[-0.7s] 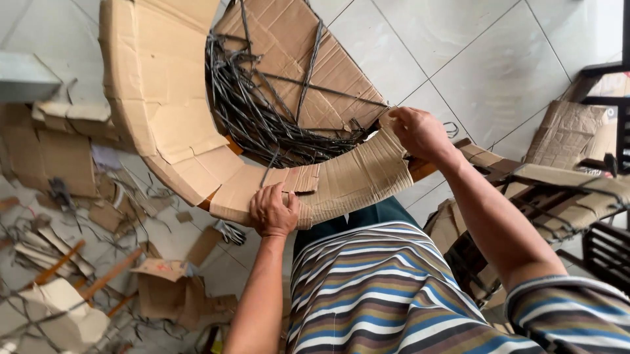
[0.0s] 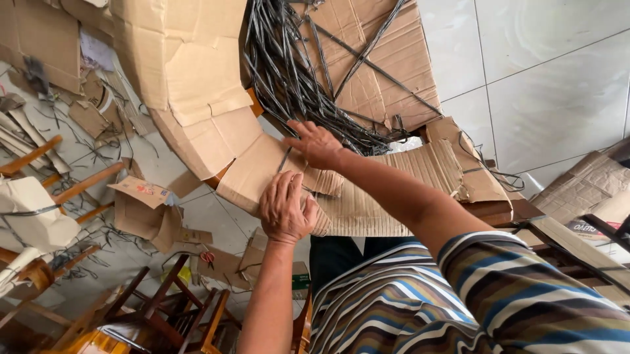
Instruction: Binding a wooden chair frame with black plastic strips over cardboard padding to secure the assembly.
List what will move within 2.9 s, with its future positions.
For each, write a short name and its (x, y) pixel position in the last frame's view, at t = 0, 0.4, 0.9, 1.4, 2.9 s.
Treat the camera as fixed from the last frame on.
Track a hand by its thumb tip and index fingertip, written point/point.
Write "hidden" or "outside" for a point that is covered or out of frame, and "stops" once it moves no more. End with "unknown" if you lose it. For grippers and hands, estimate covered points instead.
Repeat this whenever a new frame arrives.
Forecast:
black plastic strip: (285, 158) (328, 143) (389, 193) (415, 269) (351, 288)
left hand: (308, 198)/(301, 177) (312, 198)/(296, 166) (321, 202)/(311, 170) (333, 221)/(335, 226) (353, 285)/(332, 284)
right hand: (312, 150)/(289, 141) (328, 149)/(338, 149) (378, 199)/(365, 207) (584, 300)/(558, 294) (350, 283)/(353, 256)

